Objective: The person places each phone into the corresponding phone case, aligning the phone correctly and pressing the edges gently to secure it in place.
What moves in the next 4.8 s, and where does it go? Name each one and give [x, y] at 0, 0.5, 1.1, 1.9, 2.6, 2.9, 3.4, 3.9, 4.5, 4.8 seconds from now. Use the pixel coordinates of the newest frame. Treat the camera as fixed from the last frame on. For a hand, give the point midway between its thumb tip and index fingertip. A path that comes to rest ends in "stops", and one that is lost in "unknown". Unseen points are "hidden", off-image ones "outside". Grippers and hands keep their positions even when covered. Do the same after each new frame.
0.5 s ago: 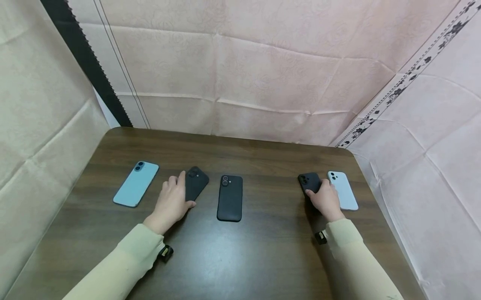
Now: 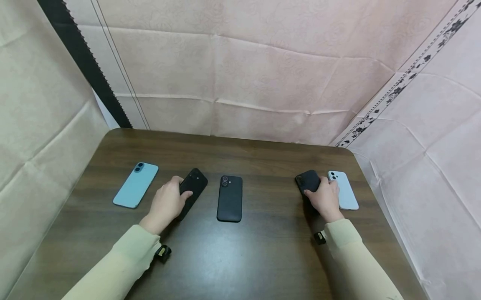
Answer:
black phone: [188, 191] [189, 191] [198, 195] [213, 195] [224, 196] stops
black phone case: [311, 189] [307, 193] [294, 193] [263, 190] [247, 192] [245, 194] [240, 194] stops
left hand: [184, 187] [185, 185] [194, 184] [202, 186] [214, 188] stops
right hand: [312, 184] [310, 183] [297, 180] [269, 179] [252, 182] [249, 184] [244, 184] stops

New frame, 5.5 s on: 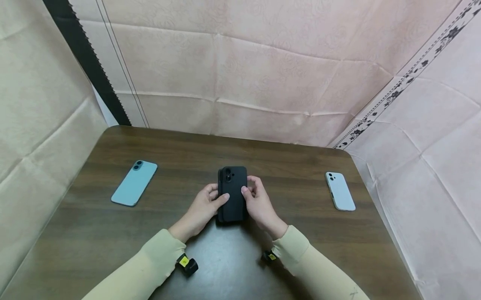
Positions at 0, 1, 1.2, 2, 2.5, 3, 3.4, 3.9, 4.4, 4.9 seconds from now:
black phone case: [234, 193] [231, 195] [230, 195] [229, 189] [228, 189] [225, 183] stops
left hand: [225, 190] [224, 191] [223, 190] [219, 185] [219, 185] [215, 180] stops
right hand: [242, 183] [239, 187] [239, 188] [239, 188] [239, 187] [236, 191] [233, 196] stops

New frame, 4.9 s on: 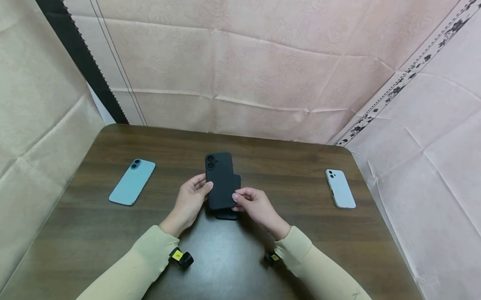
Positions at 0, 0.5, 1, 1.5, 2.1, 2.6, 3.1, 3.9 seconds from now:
black phone case: [221, 180] [230, 193] [233, 198] [232, 198] [227, 203] stops
left hand: [210, 178] [220, 188] [223, 192] [222, 188] [217, 178] [216, 181] stops
right hand: [231, 196] [238, 187] [241, 185] [240, 185] [234, 189] stops

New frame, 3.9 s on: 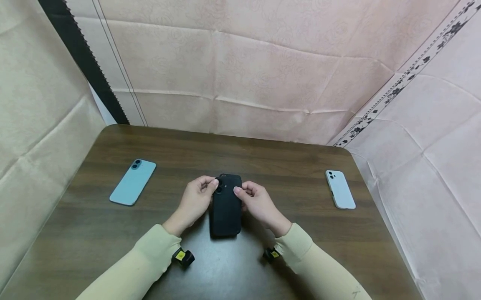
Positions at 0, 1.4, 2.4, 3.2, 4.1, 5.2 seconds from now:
black phone case: [226, 205] [228, 208] [231, 203] [231, 203] [237, 195] [239, 189]
left hand: [217, 182] [220, 184] [224, 190] [224, 192] [226, 200] [226, 206]
right hand: [233, 192] [235, 186] [241, 182] [242, 181] [250, 175] [254, 171]

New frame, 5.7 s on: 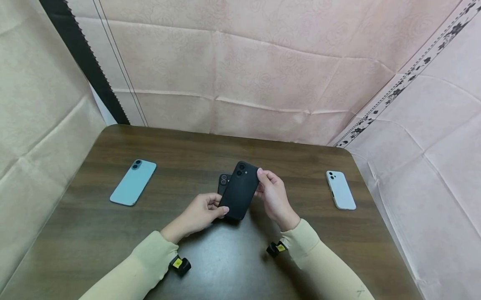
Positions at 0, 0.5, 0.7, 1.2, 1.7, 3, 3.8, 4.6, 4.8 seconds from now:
black phone case: [240, 191] [240, 191] [240, 194] [236, 199] [234, 197] [229, 190] [234, 197] [245, 195] [248, 194]
left hand: [225, 208] [226, 211] [227, 210] [226, 203] [223, 199] [217, 188] [223, 194] [233, 192] [237, 191]
right hand: [255, 173] [254, 173] [253, 174] [248, 178] [245, 181] [236, 193] [242, 187] [251, 189] [256, 186]

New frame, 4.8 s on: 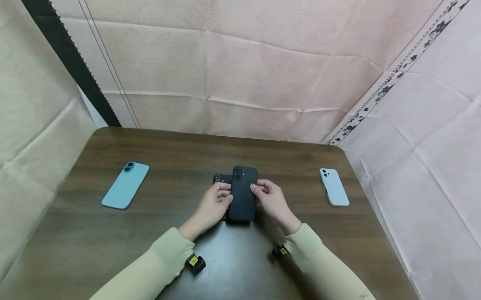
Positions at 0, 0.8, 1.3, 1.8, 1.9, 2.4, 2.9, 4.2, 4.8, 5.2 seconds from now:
black phone case: [243, 193] [252, 195] [259, 195] [256, 198] stops
left hand: [231, 191] [242, 197] [251, 195] [249, 200] [250, 200] [251, 200] [250, 200] [250, 200] [249, 198] [231, 186]
right hand: [250, 185] [259, 189] [264, 191] [260, 193] [261, 194] [261, 195] [260, 194] [260, 193] [260, 192] [270, 188]

